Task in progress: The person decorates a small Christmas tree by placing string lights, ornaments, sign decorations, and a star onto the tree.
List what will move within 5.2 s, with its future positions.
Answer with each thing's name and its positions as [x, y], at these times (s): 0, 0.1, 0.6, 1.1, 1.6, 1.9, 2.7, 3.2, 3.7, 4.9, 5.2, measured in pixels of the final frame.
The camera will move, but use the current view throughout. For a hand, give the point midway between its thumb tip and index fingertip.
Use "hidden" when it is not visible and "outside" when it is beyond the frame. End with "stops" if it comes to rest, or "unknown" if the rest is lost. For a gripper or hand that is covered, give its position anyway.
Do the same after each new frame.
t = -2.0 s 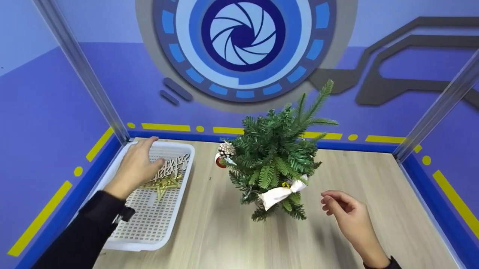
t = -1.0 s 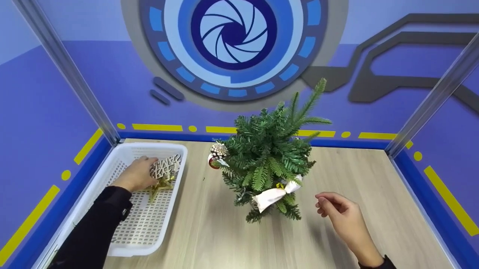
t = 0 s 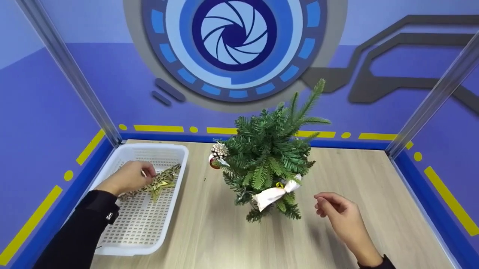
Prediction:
Merry Christmas wooden sign: [152, 184] [151, 185] [152, 184] [152, 175] [154, 169] [159, 175] [180, 213] [205, 227] [227, 236] [234, 241] [237, 237]
left hand: [156, 182] [157, 185] [162, 183] [152, 180] [151, 178] [160, 186] [186, 223] [213, 242] [236, 250] [222, 227] [221, 223]
right hand: [320, 200] [320, 200] [320, 201] [321, 204] [321, 211] [323, 216] [307, 228] [292, 234] [276, 233] [283, 237] [286, 236]

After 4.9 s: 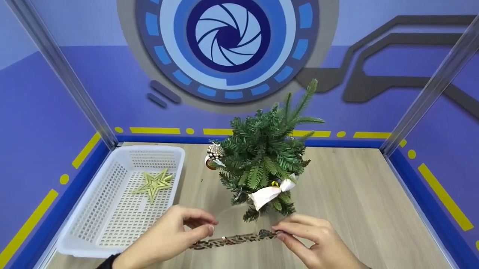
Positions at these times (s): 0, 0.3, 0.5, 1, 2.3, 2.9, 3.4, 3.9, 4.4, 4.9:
Merry Christmas wooden sign: [231, 241] [234, 237] [236, 240] [243, 247] [271, 230] [275, 217] [271, 222] [272, 217] [273, 225] [272, 224]
left hand: [219, 227] [218, 223] [222, 226] [234, 224] [248, 211] [246, 186] [246, 191] [246, 182] [248, 187] [249, 192]
right hand: [279, 235] [282, 234] [284, 235] [280, 237] [307, 210] [305, 185] [301, 188] [301, 182] [301, 185] [301, 187]

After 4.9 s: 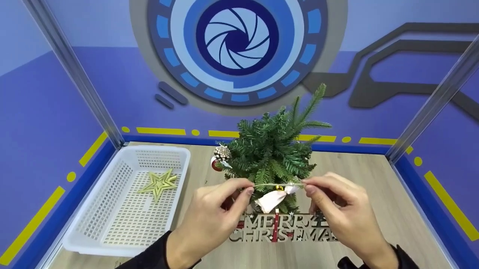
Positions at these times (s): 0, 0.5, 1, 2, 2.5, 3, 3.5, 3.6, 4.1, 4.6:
Merry Christmas wooden sign: [278, 227] [277, 227] [277, 223] [276, 223] [277, 220] [277, 218] [277, 216] stops
left hand: [256, 194] [254, 194] [255, 191] [253, 195] [254, 189] [254, 186] [254, 184] [254, 184] [255, 186] [255, 189]

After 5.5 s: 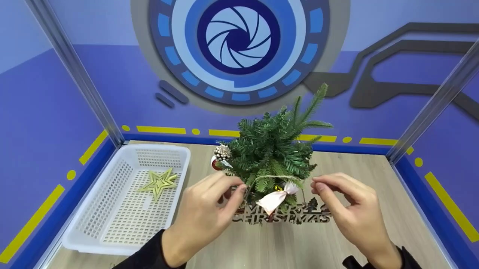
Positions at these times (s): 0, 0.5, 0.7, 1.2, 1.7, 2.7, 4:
gold star tree topper: [159, 183] [159, 183] [159, 183] [159, 183] [164, 179] [159, 189] [152, 162]
left hand: [246, 190] [185, 169] [168, 162] [165, 169] [167, 184] [161, 191] [153, 166]
right hand: [318, 187] [348, 182] [349, 182] [332, 197] [330, 209] [329, 213] [341, 204]

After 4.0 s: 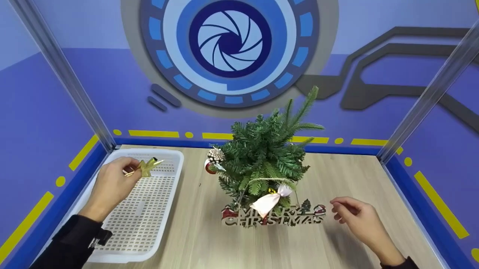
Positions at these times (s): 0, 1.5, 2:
gold star tree topper: [144, 167] [267, 212] hidden
left hand: [145, 171] [263, 243] unknown
right hand: [334, 205] [307, 205] unknown

